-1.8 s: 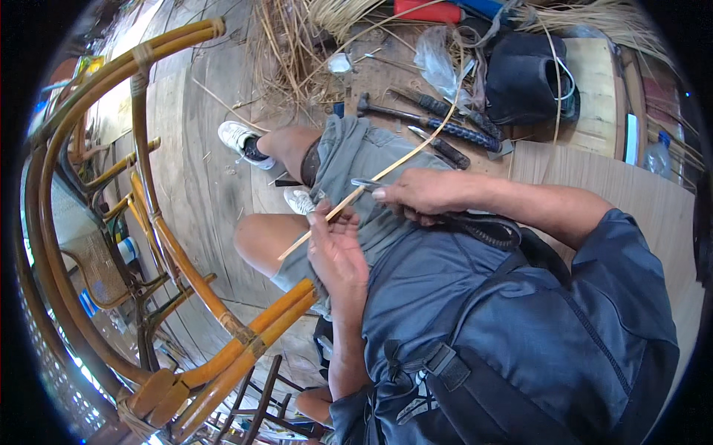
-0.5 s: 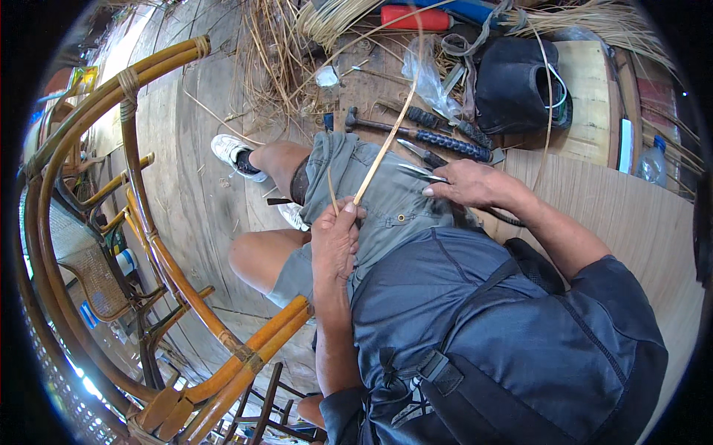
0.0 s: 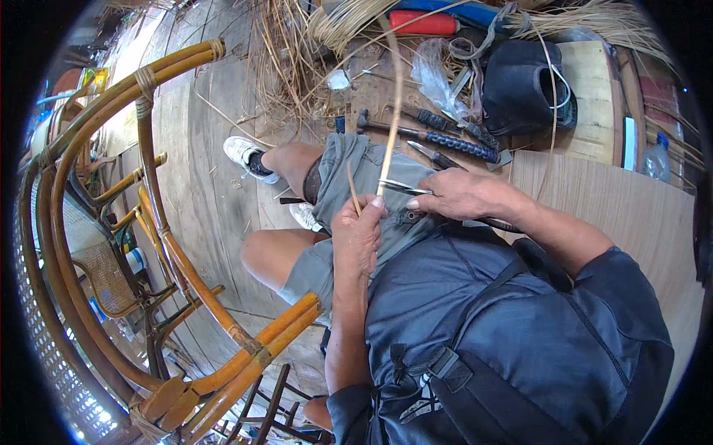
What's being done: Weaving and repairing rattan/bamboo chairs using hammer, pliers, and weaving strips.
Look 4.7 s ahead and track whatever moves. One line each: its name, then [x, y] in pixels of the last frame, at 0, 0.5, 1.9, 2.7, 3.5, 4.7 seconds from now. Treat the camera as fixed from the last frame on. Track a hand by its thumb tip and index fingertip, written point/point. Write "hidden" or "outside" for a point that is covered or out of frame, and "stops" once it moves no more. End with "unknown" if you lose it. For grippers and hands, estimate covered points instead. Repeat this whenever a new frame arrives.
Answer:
black-handled shears: [443, 200] [451, 216] hidden hidden hidden hidden
long thin rattan strip: [394, 128] [397, 144] [299, 355] [296, 337] [280, 343] [157, 426]
left hand: [373, 196]/[374, 202] [409, 184]/[399, 159] [306, 352]/[303, 338] [297, 337]/[310, 320] [290, 348]/[278, 344] [164, 423]/[168, 426]
right hand: [410, 204]/[431, 202] [420, 223]/[446, 234] [288, 351]/[276, 348] [283, 316]/[273, 319] [260, 320]/[246, 309] [237, 321]/[239, 319]

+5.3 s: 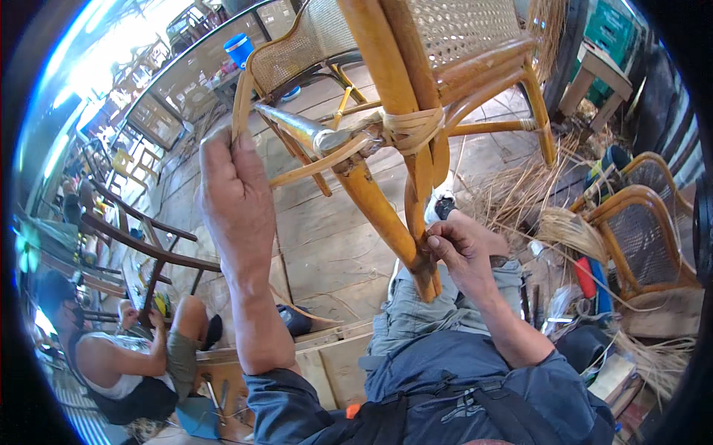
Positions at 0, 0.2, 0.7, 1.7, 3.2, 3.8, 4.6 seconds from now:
long thin rattan strip: [242, 117] [256, 116] [254, 109] [227, 126] [481, 283] [477, 281] [326, 161]
left hand: [246, 136]/[241, 136] [256, 136]/[252, 142] [258, 125]/[255, 132] [232, 142]/[233, 152] [481, 284]/[480, 288] [464, 284]/[463, 282] [325, 179]/[301, 174]
right hand: [431, 238]/[429, 239] [432, 236]/[430, 237] [442, 222]/[438, 215] [439, 205]/[457, 178] [500, 272]/[497, 266] [500, 274]/[493, 278] [523, 308]/[528, 299]

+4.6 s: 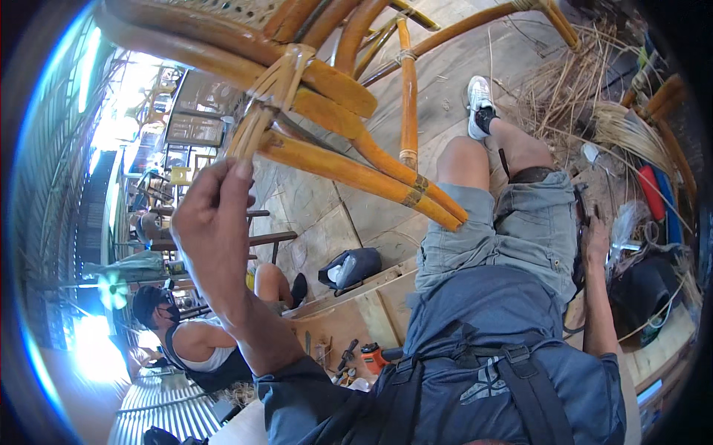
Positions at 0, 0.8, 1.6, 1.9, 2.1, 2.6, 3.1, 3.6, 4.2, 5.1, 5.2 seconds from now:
hammer with dark wrapped handle: [583, 222] [562, 213] [400, 130] [382, 133] [376, 134] [362, 134] [325, 88] [275, 93] [352, 113] [415, 137] [369, 131]
long thin rattan strip: [247, 145] [258, 127] [264, 121] [263, 125] [265, 123] [264, 127] [270, 121] [272, 116] [274, 120] [275, 119] [269, 125]
left hand: [243, 163]/[238, 161] [257, 141]/[260, 156] [259, 140]/[262, 153] [259, 143]/[261, 157] [258, 141]/[263, 153] [258, 140]/[262, 153] [262, 139]/[267, 150] [262, 140]/[268, 148] [263, 141]/[265, 153] stops
right hand: [587, 229]/[593, 218] [554, 227]/[543, 213] [426, 195]/[423, 164] [408, 186]/[411, 160] [400, 180]/[403, 158] [387, 173]/[405, 163] [374, 115]/[397, 102] [323, 78]/[383, 87] [400, 139]/[424, 139] [406, 187]/[404, 155] [400, 178]/[403, 157]

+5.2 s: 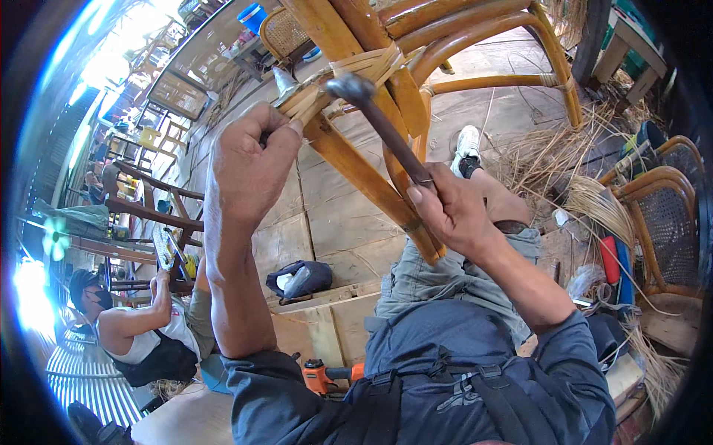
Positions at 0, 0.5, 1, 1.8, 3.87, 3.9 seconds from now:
hammer with dark wrapped handle: [401, 150] [419, 156] [429, 145] [469, 105] [374, 189] [373, 189]
long thin rattan strip: [309, 108] [313, 105] [314, 106] [315, 104] [320, 96] [320, 95]
right hand: [415, 203]/[421, 184] [416, 201]/[424, 191] [422, 202]/[432, 191] [485, 155]/[485, 168] [350, 229]/[355, 227] [346, 227]/[351, 225]

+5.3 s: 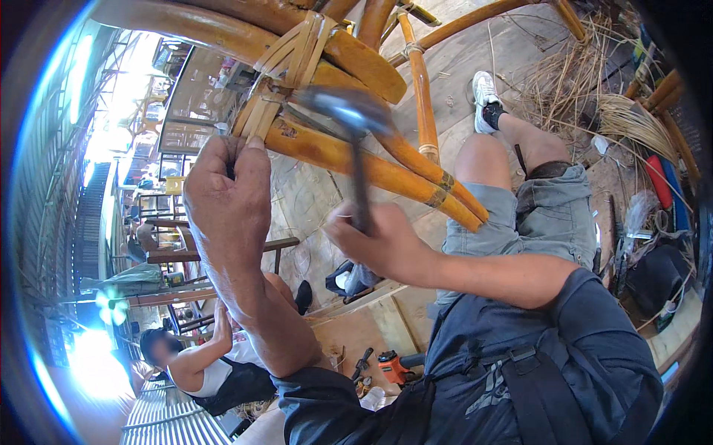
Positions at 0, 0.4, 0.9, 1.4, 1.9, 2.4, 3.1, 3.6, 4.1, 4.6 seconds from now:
hammer with dark wrapped handle: [361, 189] [337, 195] [363, 192] [422, 145] [391, 124] [381, 118] [374, 119] [379, 115] [414, 128] [397, 125]
long thin rattan strip: [260, 120] [255, 123] [258, 121] [261, 129] [261, 145] [271, 193] [271, 193] [252, 133] [251, 129] [257, 119]
left hand: [251, 144]/[252, 160] [250, 146]/[252, 160] [253, 143]/[251, 159] [271, 143]/[252, 162] [282, 148]/[251, 164] [263, 234]/[221, 231] [290, 144]/[233, 100] [268, 134]/[244, 103] [270, 121]/[255, 94] [275, 120]/[263, 93]
right hand: [325, 226]/[338, 240] [326, 231]/[342, 245] [348, 228]/[359, 240] [420, 201]/[434, 189] [407, 162]/[430, 156] [391, 151]/[413, 148] [391, 155]/[413, 152] [393, 149]/[417, 147] [414, 165]/[423, 159] [413, 164]/[424, 159]

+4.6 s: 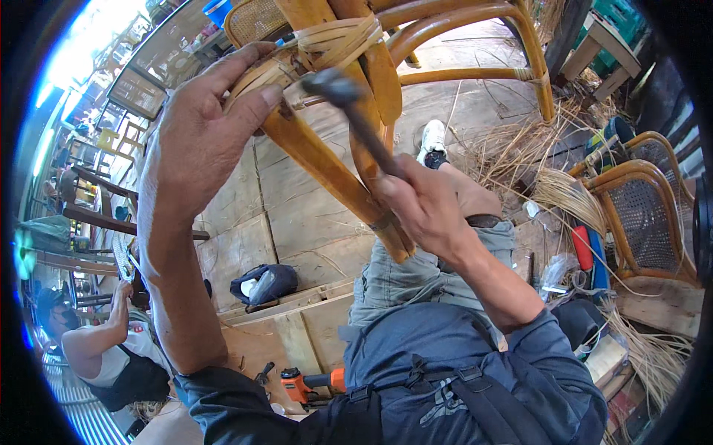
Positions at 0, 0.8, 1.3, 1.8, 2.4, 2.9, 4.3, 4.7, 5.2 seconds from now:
hammer with dark wrapped handle: [373, 145] [440, 61] [473, 84] [433, 32] [445, 274] [443, 272] [460, 269] stops
left hand: [274, 93]/[266, 63] [289, 97]/[286, 61] [286, 104]/[285, 60] [285, 93]/[287, 43] [280, 101]/[264, 63] [276, 94]/[249, 68] [501, 229]/[504, 231] [499, 211]/[500, 211] [497, 221]/[499, 220]
right hand: [381, 185]/[385, 183] [473, 52]/[484, 34] [510, 120]/[525, 89] [516, 114]/[530, 85] [433, 286]/[434, 274] [446, 250]/[450, 244] [537, 272]/[538, 271] [525, 277]/[526, 274] [511, 274]/[513, 273]

